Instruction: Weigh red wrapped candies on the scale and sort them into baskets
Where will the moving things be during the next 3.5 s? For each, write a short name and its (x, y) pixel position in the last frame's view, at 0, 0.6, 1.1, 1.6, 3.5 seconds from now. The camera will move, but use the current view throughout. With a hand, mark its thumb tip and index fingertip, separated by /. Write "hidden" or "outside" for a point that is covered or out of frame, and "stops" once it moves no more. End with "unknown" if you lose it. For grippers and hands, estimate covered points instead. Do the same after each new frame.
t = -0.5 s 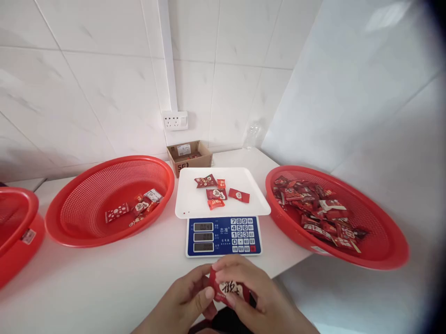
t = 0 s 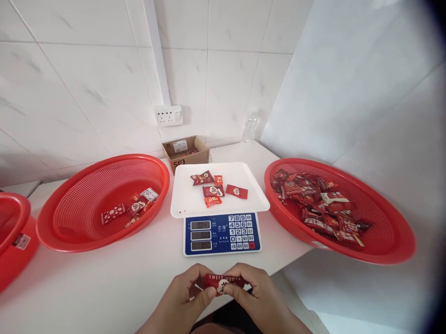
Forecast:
dark red candy with white emblem: (223, 283) (189, 191) (197, 190) (193, 193) (193, 193)
red plastic basket: (104, 200) (104, 200) (104, 200) (104, 200) (76, 219)
left hand: (219, 285)/(216, 288) (188, 191)/(188, 188) (196, 204)/(194, 192) (194, 228)/(194, 213) (158, 217)/(153, 202)
right hand: (221, 282)/(218, 287) (241, 264)/(232, 263) (248, 257)/(239, 255) (248, 254)/(240, 253) (247, 240)/(237, 230)

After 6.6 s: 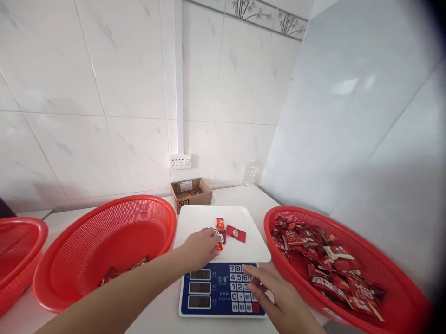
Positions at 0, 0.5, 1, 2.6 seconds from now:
dark red candy with white emblem: (220, 237) (220, 237) (210, 234) hidden
small orange-red candy: (219, 247) (196, 241) (129, 250) (129, 250)
left hand: (218, 251)/(221, 243) (192, 243)/(197, 240) (147, 290)/(156, 268) (138, 284)/(163, 263)
right hand: (249, 283)/(240, 270) (243, 266)/(235, 255) (220, 241)/(209, 233) (230, 232)/(223, 228)

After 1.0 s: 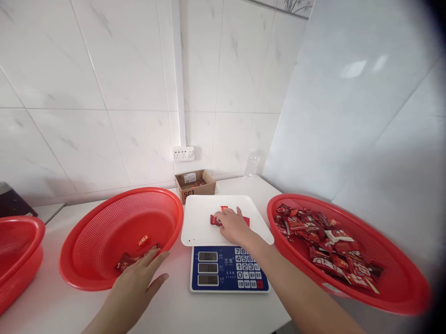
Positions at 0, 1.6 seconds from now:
left hand: (161, 270)/(167, 252) (152, 265)/(174, 247)
right hand: (225, 227)/(215, 220) (235, 219)/(228, 216)

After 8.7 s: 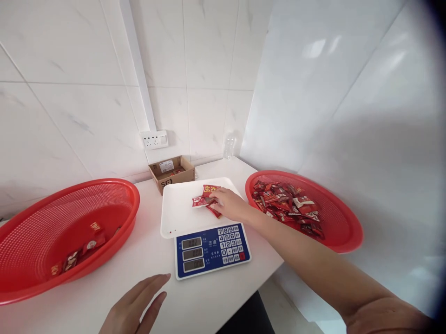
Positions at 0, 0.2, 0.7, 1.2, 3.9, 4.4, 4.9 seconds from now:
red packet with yellow characters: (210, 190) (195, 200) stops
pink-red and white candy: (200, 200) (198, 202) (198, 202) (186, 203) hidden hidden hidden
right hand: (212, 206)/(207, 197) (215, 216)/(214, 209) (214, 218)/(202, 198) (194, 203)/(192, 202) (255, 205)/(253, 202) (265, 204)/(261, 194) (228, 261)/(222, 247)

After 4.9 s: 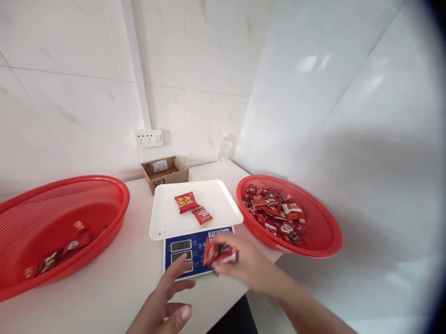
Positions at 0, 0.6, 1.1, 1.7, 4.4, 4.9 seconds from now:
red and gold candy: (210, 252) (165, 310) (168, 304) (171, 210) (171, 217) (171, 217)
small dark red candy: hidden (185, 295) (185, 293) (184, 218) stops
long red and white candy: (226, 256) (193, 313) (205, 307) (237, 280) (227, 281) (222, 225)
left hand: (186, 299)/(186, 257) (183, 297)/(187, 283) (196, 291)/(198, 287) (180, 211)/(179, 206) unknown
right hand: (216, 266)/(211, 251) (189, 325)/(176, 285) (199, 317)/(187, 276) (228, 280)/(225, 258) (222, 285)/(219, 261) (221, 229)/(222, 210)

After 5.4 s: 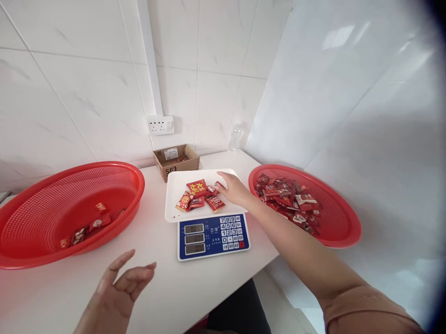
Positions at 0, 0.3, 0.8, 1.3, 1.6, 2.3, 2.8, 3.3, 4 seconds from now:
small dark red candy: (197, 202) (197, 202) (199, 204) (200, 206) (201, 207) (206, 206) (206, 206) (210, 204) (205, 211)
left hand: (101, 270)/(125, 251) (117, 269)/(141, 253) (120, 271)/(145, 258) (130, 270)/(153, 261) (123, 281)/(147, 272) (163, 271)/(181, 271) (188, 259)/(186, 254) (215, 206)/(216, 202) (229, 192)/(223, 185)
right hand: (216, 187)/(214, 175) (210, 210)/(206, 205) (191, 218)/(188, 204) (194, 220)/(191, 204) (201, 217)/(196, 206) (279, 223)/(276, 216) (280, 222)/(276, 215) (279, 222)/(276, 215) (277, 225)/(275, 215)

